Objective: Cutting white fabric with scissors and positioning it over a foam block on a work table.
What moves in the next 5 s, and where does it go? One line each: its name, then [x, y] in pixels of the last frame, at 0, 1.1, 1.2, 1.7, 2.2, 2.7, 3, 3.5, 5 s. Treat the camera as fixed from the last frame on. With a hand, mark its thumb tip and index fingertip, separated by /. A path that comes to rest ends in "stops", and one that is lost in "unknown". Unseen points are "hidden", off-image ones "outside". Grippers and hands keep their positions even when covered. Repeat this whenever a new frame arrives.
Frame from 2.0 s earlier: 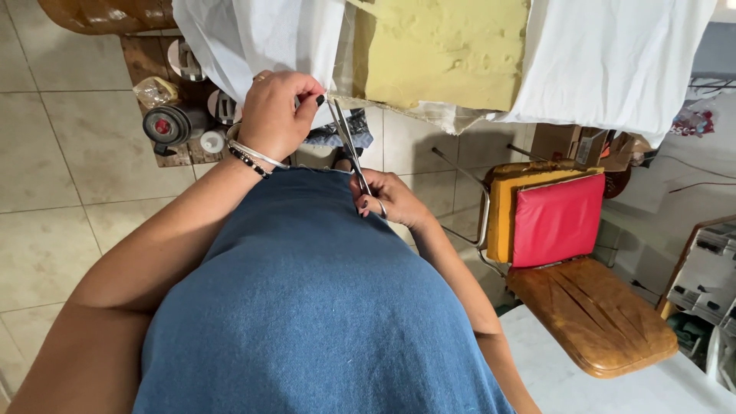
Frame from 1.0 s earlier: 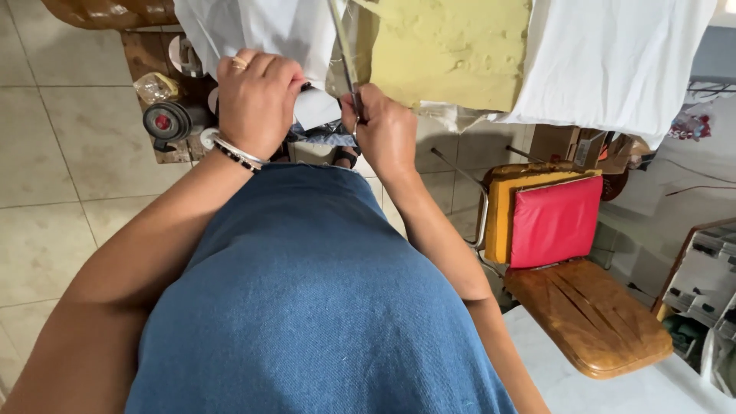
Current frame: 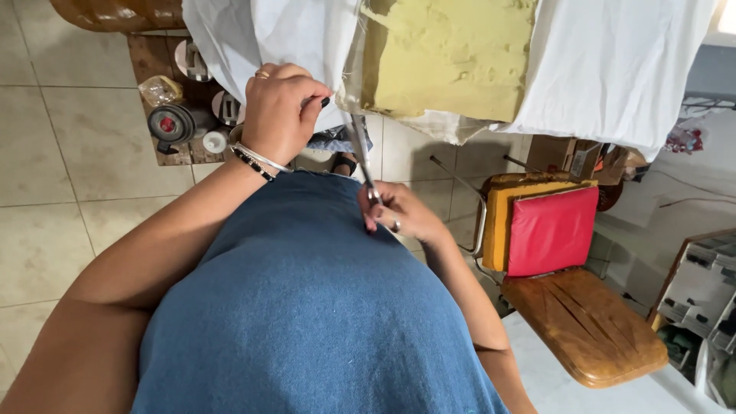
metal scissors: [363, 163] [362, 157] [363, 158] [356, 158] [353, 155] [348, 74] [353, 72] [370, 69] [359, 150]
white fabric: [293, 34] [293, 40] [294, 42] [294, 42] [292, 42] [290, 36] [286, 20] [291, 13] outside
left hand: [319, 98]/[329, 96] [317, 100]/[327, 98] [317, 100]/[326, 97] [315, 99]/[325, 94] [314, 99]/[325, 96] [313, 98]/[322, 96] [290, 62]/[296, 68] [336, 90]/[329, 87] [327, 78]/[330, 82]
right hand: [369, 211]/[369, 217] [364, 203]/[372, 210] [368, 204]/[373, 211] [360, 203]/[370, 213] [355, 199]/[362, 205] [342, 119]/[353, 99] [353, 108]/[361, 114] [364, 107]/[366, 107] [353, 193]/[356, 194]

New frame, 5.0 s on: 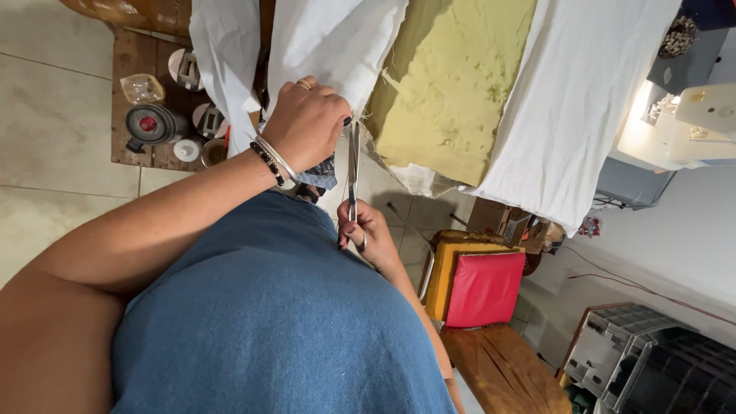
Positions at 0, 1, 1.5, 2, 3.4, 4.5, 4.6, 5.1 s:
metal scissors: [353, 186] [387, 113] [363, 203] [352, 196] [351, 195] [348, 190] [345, 188] [375, 134]
white fabric: [328, 44] [320, 58] [323, 55] [323, 58] [322, 61] stops
right hand: [342, 225]/[341, 226] [361, 139]/[360, 146] [385, 251]/[355, 246] [361, 229]/[348, 247] [348, 228]/[345, 243] [327, 226]/[336, 224] [325, 223]/[333, 223] [344, 161]/[367, 138]

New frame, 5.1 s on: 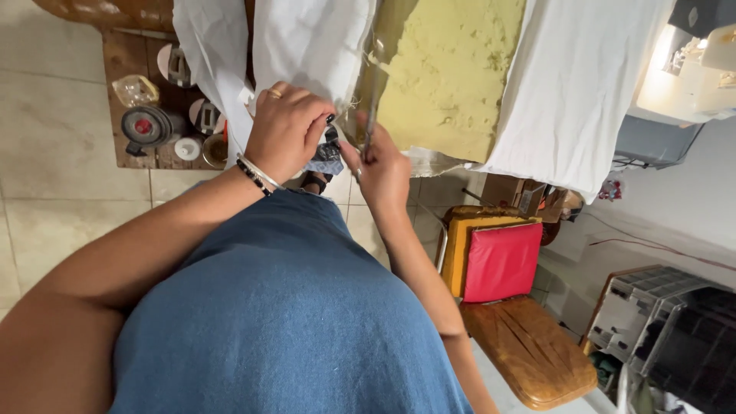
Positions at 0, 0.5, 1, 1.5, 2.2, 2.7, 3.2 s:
metal scissors: [373, 115] [380, 103] [346, 122] [443, 201] [568, 91] stops
white fabric: [306, 46] [310, 34] [304, 24] [304, 46] [320, 37] [322, 26] [315, 18]
left hand: [326, 114]/[330, 112] [314, 99]/[317, 97] [302, 116]/[311, 114] [331, 185]/[332, 166] [346, 137]/[349, 160] [347, 137]/[345, 149] [346, 98]/[336, 98]
right hand: [341, 147]/[363, 120] [353, 129]/[356, 129] [333, 153]/[350, 141] [424, 237]/[427, 216] [527, 125]/[542, 105] [420, 149]/[424, 153] [416, 149]/[423, 154]

